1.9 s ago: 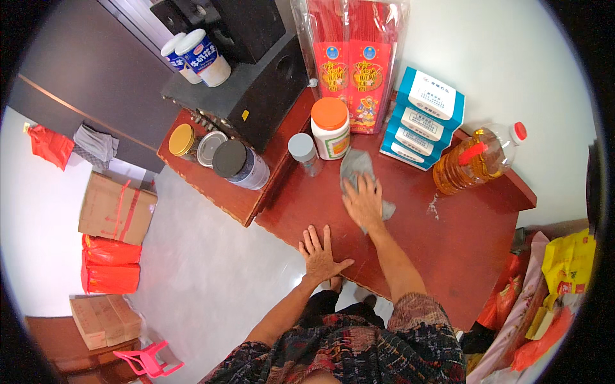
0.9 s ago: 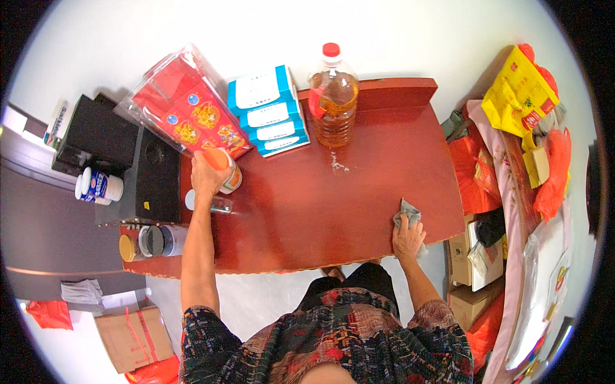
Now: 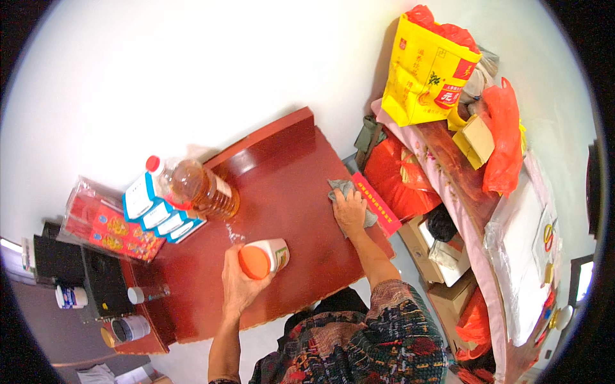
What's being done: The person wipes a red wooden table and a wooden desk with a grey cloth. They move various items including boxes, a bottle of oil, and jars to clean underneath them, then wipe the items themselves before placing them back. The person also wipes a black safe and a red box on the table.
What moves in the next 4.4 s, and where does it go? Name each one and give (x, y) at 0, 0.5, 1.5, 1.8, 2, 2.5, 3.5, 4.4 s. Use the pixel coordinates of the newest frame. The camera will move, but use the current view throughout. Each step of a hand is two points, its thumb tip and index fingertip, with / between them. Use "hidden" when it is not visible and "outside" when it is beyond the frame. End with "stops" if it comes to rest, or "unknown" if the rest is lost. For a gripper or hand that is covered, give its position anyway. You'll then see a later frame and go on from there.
grey cloth: (346, 197) (268, 253) (260, 241) (271, 226) (280, 220) (319, 243) (339, 207) (270, 275)
white jar with orange lid: (263, 258) (271, 243) (276, 242) (278, 242) (278, 245) (259, 206) (245, 170) (245, 170)
left hand: (269, 273)/(242, 247) (269, 260)/(250, 243) (294, 252)/(277, 231) (292, 259)/(261, 232) (293, 262)/(261, 234) (280, 212)/(242, 202) (238, 243)/(211, 248) (154, 310)/(138, 327)
right hand: (337, 201)/(339, 190) (248, 271)/(248, 264) (245, 250)/(248, 245) (246, 230)/(250, 221) (265, 226)/(267, 221) (312, 238)/(311, 228) (334, 196)/(340, 185) (271, 280)/(262, 270)

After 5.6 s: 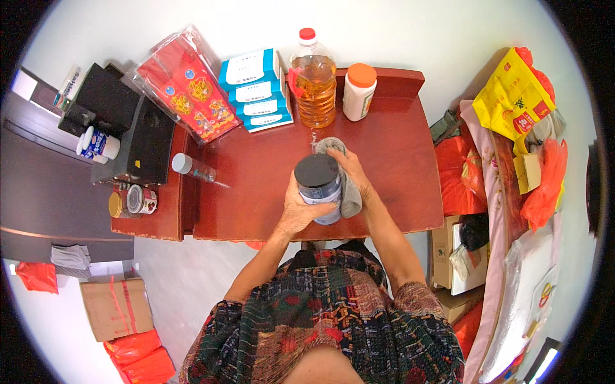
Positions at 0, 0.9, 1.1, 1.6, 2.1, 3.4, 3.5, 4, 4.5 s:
grey cloth: (344, 182) (381, 205) (391, 202) (401, 173) (398, 163) (393, 181) (394, 189) (381, 204) (261, 145)
jar with black lid: (319, 186) (402, 138) (400, 130) (394, 107) (387, 96) stops
clear bottle with grey cap: (193, 168) (193, 168) (193, 168) (193, 168) (193, 168) (193, 168) (191, 169) (189, 166) (261, 167)
left hand: (336, 205)/(315, 166) (407, 158)/(382, 132) (406, 149)/(380, 123) (403, 124)/(371, 107) (396, 110)/(364, 102) (209, 171)/(187, 191) (203, 169)/(180, 187) (208, 162)/(184, 170) (283, 173)/(263, 158)
right hand: (328, 148)/(321, 147) (380, 174)/(369, 174) (388, 176)/(380, 178) (399, 167)/(404, 156) (390, 144)/(394, 125) (392, 191)/(394, 170) (390, 200)/(394, 178) (375, 217)/(377, 197) (262, 162)/(250, 138)

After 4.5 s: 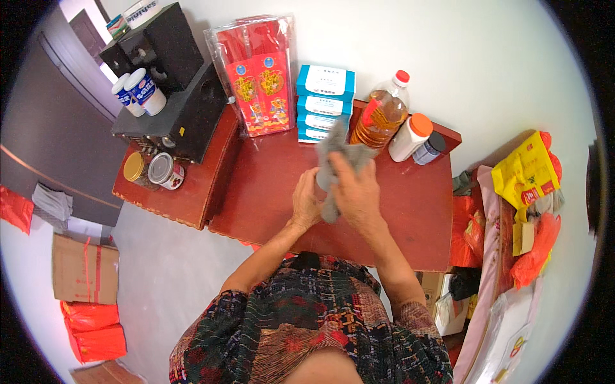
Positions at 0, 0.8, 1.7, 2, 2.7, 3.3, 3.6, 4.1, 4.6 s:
grey cloth: (341, 161) (340, 192) (326, 191) (319, 230) (324, 226) (330, 190) (332, 222) (380, 238) (410, 235)
clear bottle with grey cap: (323, 180) (301, 212) (320, 169) (315, 169) (315, 165) (319, 173) (337, 166) (376, 167) (397, 151)
left hand: (333, 191)/(320, 172) (333, 214)/(331, 193) (327, 164)/(316, 157) (304, 148)/(306, 147) (316, 154)/(295, 139) (330, 191)/(315, 159) (350, 187)/(326, 153) (381, 181)/(364, 163) (399, 162)/(379, 145)
right hand: (335, 177)/(336, 152) (334, 212)/(339, 203) (328, 183)/(343, 167) (330, 207)/(333, 198) (334, 201)/(334, 195) (341, 174)/(334, 161) (351, 187)/(336, 188) (386, 217)/(376, 221) (411, 226)/(415, 222)

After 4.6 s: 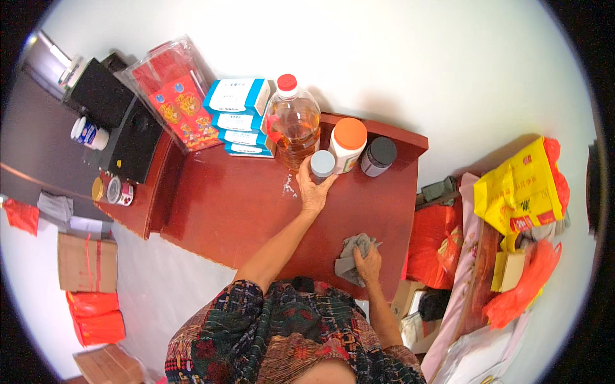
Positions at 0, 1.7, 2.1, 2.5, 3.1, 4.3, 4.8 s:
grey cloth: (354, 257) (283, 256) (154, 230) (201, 216) (191, 233) (196, 214) (209, 229)
clear-lidded plastic can with red label: (120, 191) (126, 194) (167, 212) (180, 239) (189, 245) (166, 228) (164, 212)
left hand: (337, 176)/(313, 157) (146, 190)/(123, 195) (190, 230)/(173, 206) (209, 244)/(182, 216) (213, 254)/(194, 223) (185, 248)/(184, 209) (180, 234)/(170, 184)
right hand: (355, 248)/(364, 242) (284, 246)/(293, 231) (157, 230)/(154, 219) (195, 190)/(204, 188) (202, 252)/(190, 239) (199, 215)/(201, 205) (211, 226)/(209, 208)

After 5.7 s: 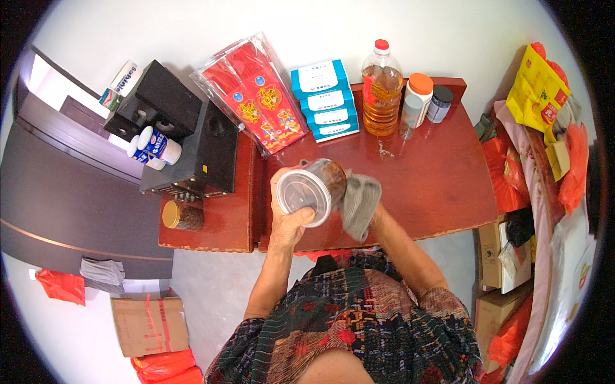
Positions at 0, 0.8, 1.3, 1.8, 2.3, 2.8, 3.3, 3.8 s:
grey cloth: (358, 204) (406, 203) (439, 212) (418, 200) (360, 223) (261, 208) (277, 201) (273, 211)
clear-lidded plastic can with red label: (311, 192) (360, 157) (391, 143) stops
jar with gold lid: (183, 216) (183, 216) (183, 216) (183, 216) (181, 218) (213, 214) (267, 223) hidden
left hand: (316, 211)/(295, 169) (375, 173)/(345, 149) (402, 155)/(378, 137) (381, 160)/(348, 147) (200, 216)/(174, 235) (233, 215)/(197, 211) (289, 222)/(254, 201) (299, 229)/(274, 199)
right hand: (342, 171)/(327, 172) (407, 187)/(403, 192) (438, 203)/(441, 199) (420, 204)/(422, 186) (368, 229)/(362, 215) (271, 215)/(263, 195) (265, 190)/(268, 182) (271, 200)/(270, 187)

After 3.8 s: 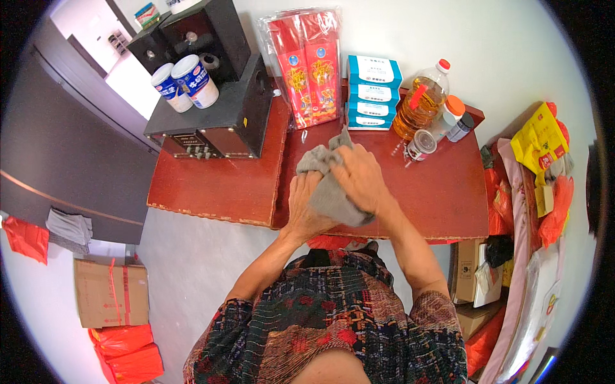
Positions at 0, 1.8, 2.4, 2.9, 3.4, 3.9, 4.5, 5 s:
grey cloth: (330, 182) (373, 181) (340, 220) (366, 182) (359, 184) (381, 187) (349, 213) (333, 197)
jar with gold lid: hidden (342, 156) (321, 147) (333, 179) (341, 154) (347, 178) (315, 150) (328, 166)
left hand: (345, 207)/(331, 170) (364, 197)/(324, 119) (327, 153)/(285, 120) (346, 211)/(330, 153) (351, 185)/(320, 135) (353, 214)/(335, 147) (333, 167)/(299, 130) (343, 213)/(337, 181)
right hand: (332, 171)/(331, 156) (374, 150)/(362, 130) (353, 186)/(340, 186) (363, 155)/(351, 134) (369, 164)/(363, 151) (375, 142)/(346, 144) (356, 185)/(347, 188) (330, 180)/(335, 164)

